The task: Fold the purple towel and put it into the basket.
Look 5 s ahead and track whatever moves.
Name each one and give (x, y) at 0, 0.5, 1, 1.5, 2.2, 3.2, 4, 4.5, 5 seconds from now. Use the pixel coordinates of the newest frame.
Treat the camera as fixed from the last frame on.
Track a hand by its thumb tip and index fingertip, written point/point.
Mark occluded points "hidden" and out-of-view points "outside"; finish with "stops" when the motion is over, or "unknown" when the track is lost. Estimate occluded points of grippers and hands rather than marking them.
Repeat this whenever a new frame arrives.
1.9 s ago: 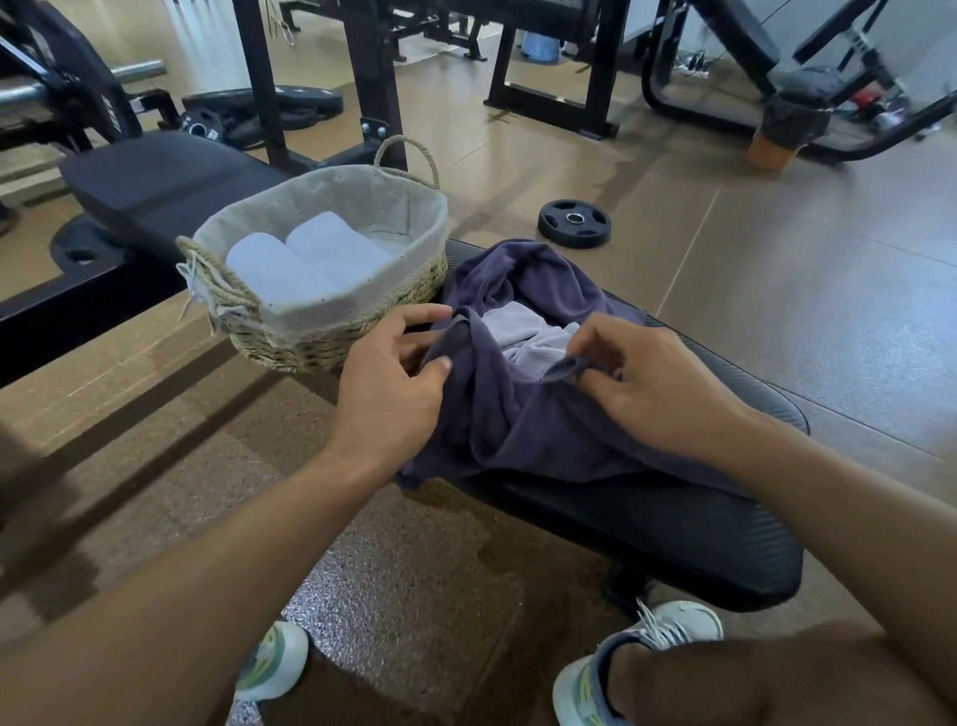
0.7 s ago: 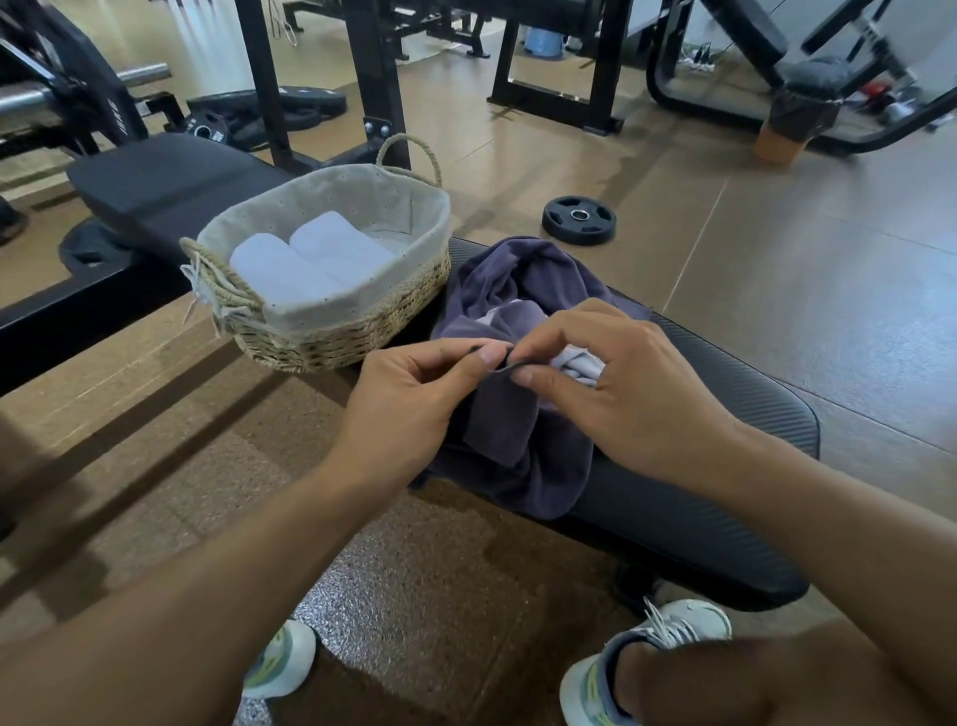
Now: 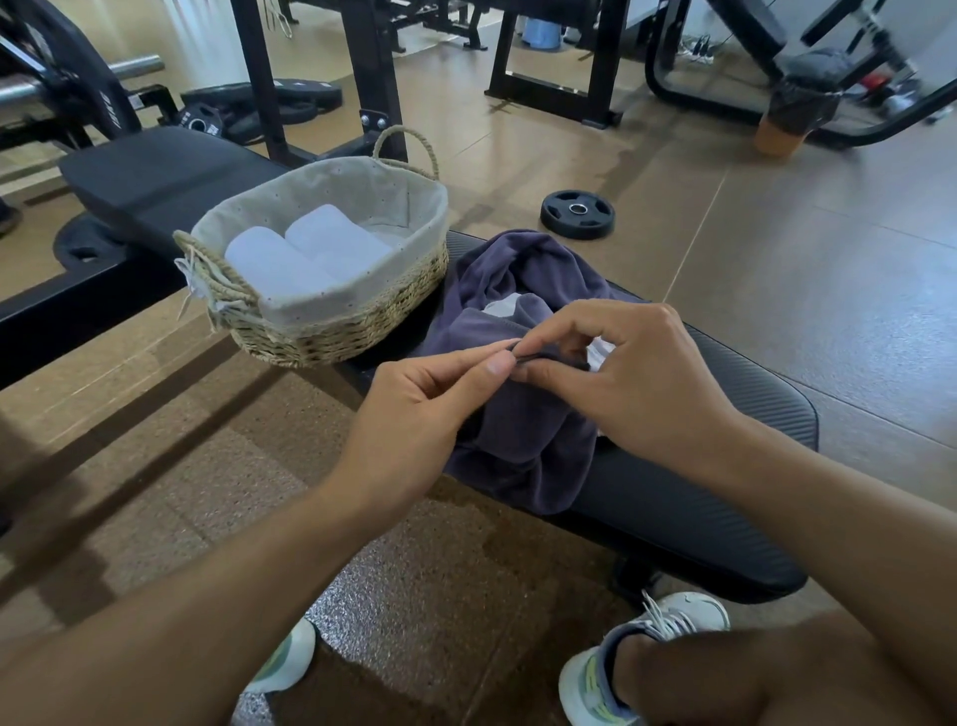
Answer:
purple towel: (520, 427) (524, 428) (427, 403) (383, 472) (489, 483) (469, 520) (489, 555) (474, 544) (429, 473)
left hand: (504, 363)/(520, 347) (506, 378)/(518, 358) (279, 256)/(311, 258) (176, 286)/(207, 291) (309, 366)/(316, 374) (320, 349)/(331, 370) (463, 438)/(491, 432) (510, 465)/(490, 451) (380, 362)/(400, 378)
right hand: (514, 367)/(516, 354) (512, 375)/(523, 364) (455, 487)/(499, 430) (560, 372)/(588, 398) (639, 370)/(642, 367) (634, 395)/(613, 400) (486, 451)/(495, 442) (485, 451)/(501, 447) (536, 474)/(536, 456)

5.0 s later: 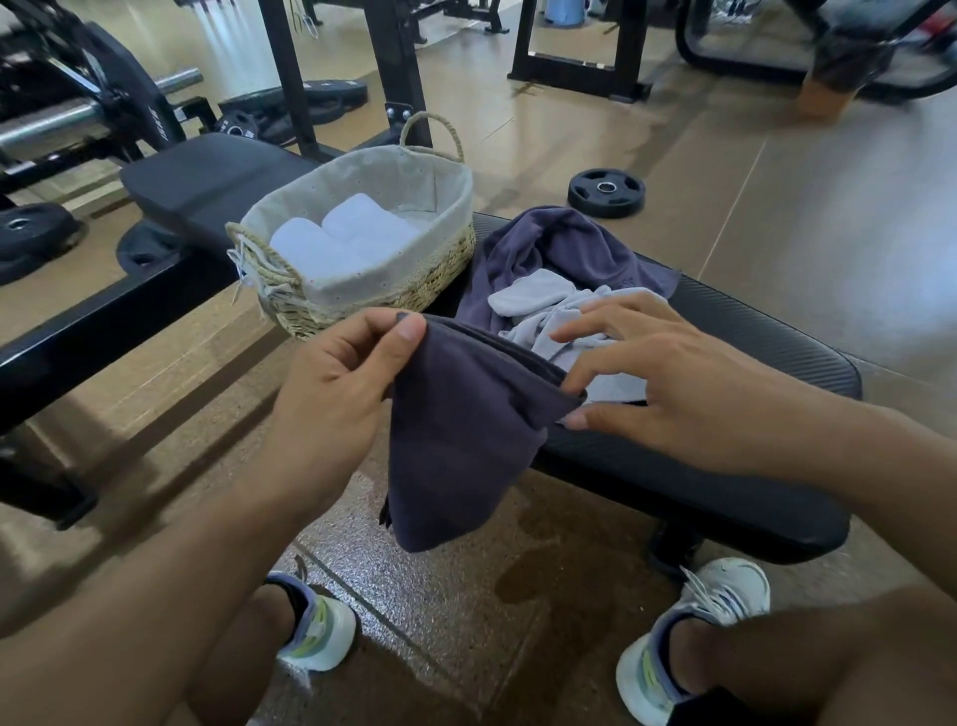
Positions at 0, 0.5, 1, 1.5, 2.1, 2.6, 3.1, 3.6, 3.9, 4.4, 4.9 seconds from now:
purple towel: (464, 427) (507, 443) (480, 475) (448, 499) (464, 464) (550, 394) (553, 391) (553, 388) (555, 389) (552, 389) (547, 391)
left hand: (415, 325)/(434, 341) (422, 354)/(429, 359) (450, 359)/(441, 388) (467, 459)/(472, 395) (401, 344)/(377, 304) (391, 310)/(375, 288) (422, 337)/(424, 324) (422, 322)/(413, 322) (426, 327)/(405, 322) stops
right hand: (564, 425)/(564, 412) (583, 387)/(605, 356) (515, 534)/(503, 506) (505, 481)/(475, 395) (515, 485)/(502, 459) (686, 391)/(677, 377) (675, 328)/(679, 321) (688, 337)/(716, 335) (696, 356)/(721, 347) (721, 337)/(726, 342) (713, 330)/(717, 340)

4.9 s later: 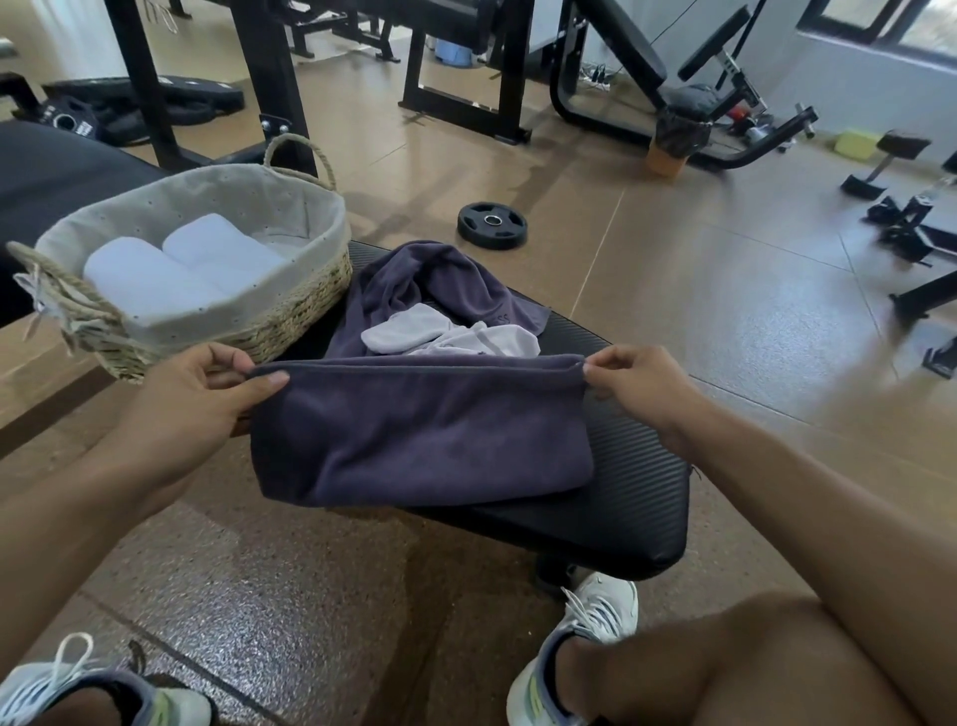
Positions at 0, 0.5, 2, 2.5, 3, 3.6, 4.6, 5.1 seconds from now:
purple towel: (422, 433) (421, 433) (440, 438) (458, 451) (449, 446) (367, 512) (390, 542) (386, 560)
left hand: (281, 372)/(252, 367) (281, 372)/(250, 366) (272, 380)/(260, 377) (306, 398)/(295, 397) (293, 368)/(295, 389) (366, 413)/(365, 412) (397, 445)/(404, 441) (383, 456)/(395, 470)
right hand: (574, 366)/(578, 376) (544, 367)/(534, 386) (599, 367)/(598, 341) (566, 387)/(565, 377) (565, 368)/(571, 362) (393, 483)/(399, 463) (387, 473)/(441, 435) (382, 498)/(398, 470)

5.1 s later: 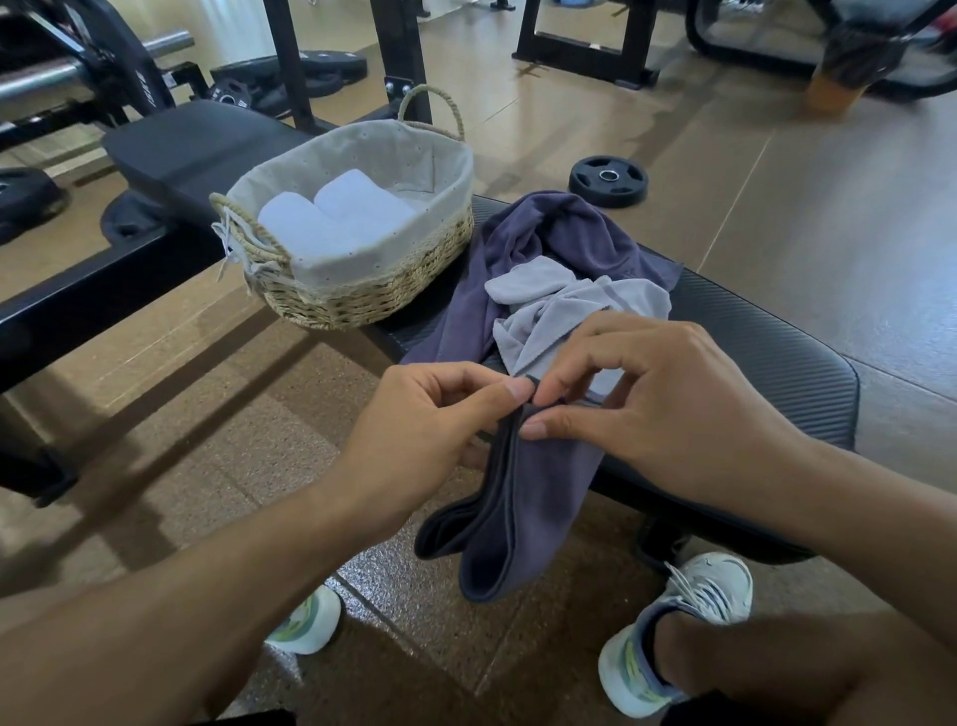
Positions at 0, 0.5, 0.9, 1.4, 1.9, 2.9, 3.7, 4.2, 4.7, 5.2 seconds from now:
purple towel: (523, 491) (519, 481) (527, 480) (568, 435) (554, 445) (566, 372) (561, 382) (561, 392) (549, 395) (542, 386)
left hand: (523, 393)/(531, 409) (521, 387)/(535, 399) (551, 397)/(548, 394) (520, 434)/(511, 383) (517, 408)/(522, 381) (521, 344)/(513, 274) (469, 369)/(498, 351) (501, 425)/(495, 388) (491, 437)/(504, 387) (492, 395)/(496, 359)
right hand: (522, 432)/(538, 407) (535, 411)/(550, 388) (541, 416)/(563, 406) (602, 394)/(585, 360) (606, 414)/(598, 385) (598, 359)/(604, 310) (602, 380)/(606, 333) (615, 432)/(621, 381) (592, 468)/(596, 399) (578, 422)/(569, 358)

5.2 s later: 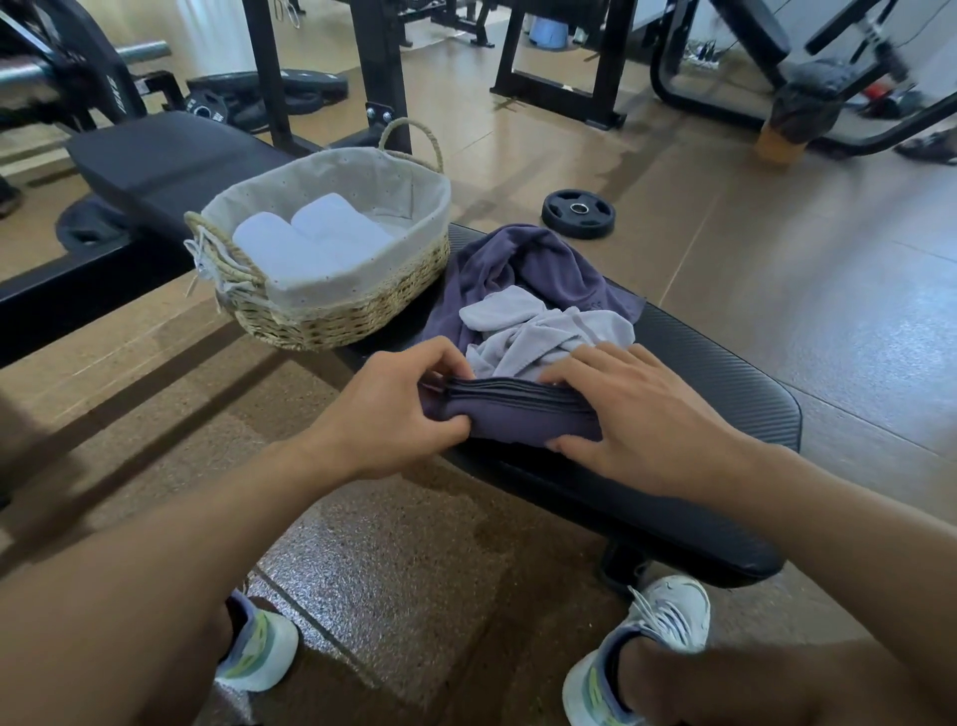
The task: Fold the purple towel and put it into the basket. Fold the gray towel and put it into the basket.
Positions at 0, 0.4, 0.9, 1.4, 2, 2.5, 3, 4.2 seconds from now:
purple towel: (513, 413) (530, 425) (524, 455) (486, 409) (406, 217) (368, 183) (378, 202) (388, 206)
left hand: (465, 422)/(469, 387) (490, 415)/(483, 366) (499, 437)/(494, 402) (465, 376)/(452, 342) (348, 245)/(318, 198) (343, 264)/(314, 223) (341, 278)/(317, 228) (343, 274)/(338, 247)
right hand: (547, 449)/(539, 387) (561, 429)/(539, 389) (521, 471)/(494, 407) (498, 390)/(476, 348) (437, 204)/(422, 192) (382, 159)/(391, 168) (406, 188)/(401, 181) (430, 150)/(392, 133)

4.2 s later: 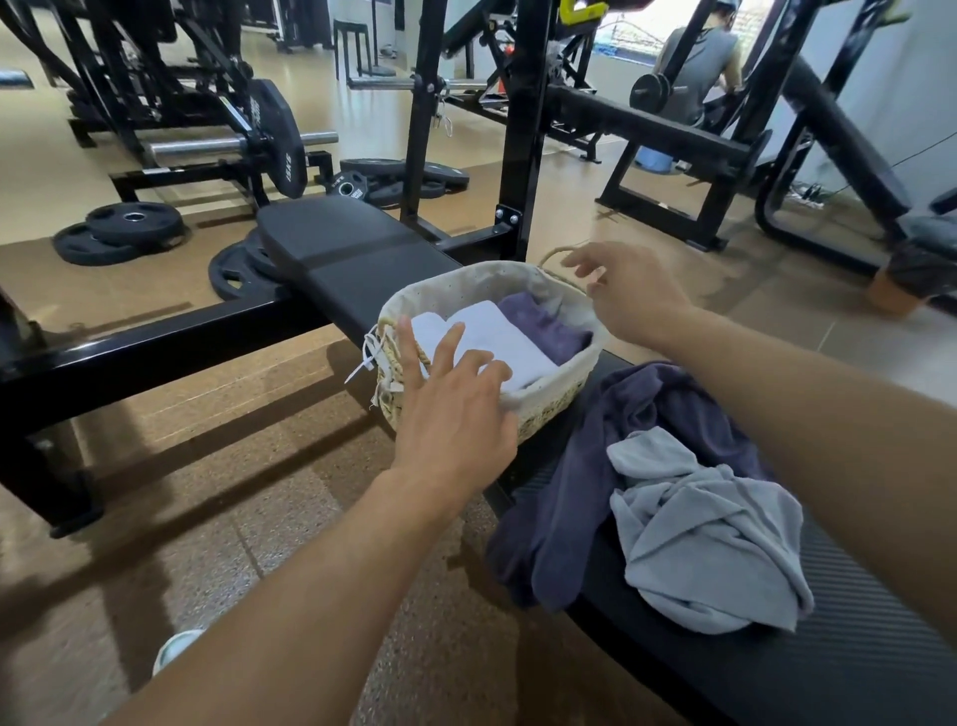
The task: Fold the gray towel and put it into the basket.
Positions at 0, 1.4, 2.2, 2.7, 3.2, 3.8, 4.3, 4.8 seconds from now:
gray towel: (707, 536) (687, 579) (704, 679) (646, 570) (685, 603) (660, 600) (660, 576) (707, 661)
left hand: (512, 399)/(506, 367) (577, 440)/(607, 447) (730, 619)/(703, 561) (546, 400)/(541, 440) (588, 443)/(599, 466) (640, 499)/(631, 503) (558, 434)/(565, 452) (684, 557)/(700, 549)
right hand: (605, 286)/(569, 265) (828, 524)/(766, 484) (697, 574)/(691, 571) (742, 547)/(777, 562) (777, 538)/(839, 572) (719, 621)/(706, 584) (808, 578)/(792, 571) (725, 607)/(727, 608)

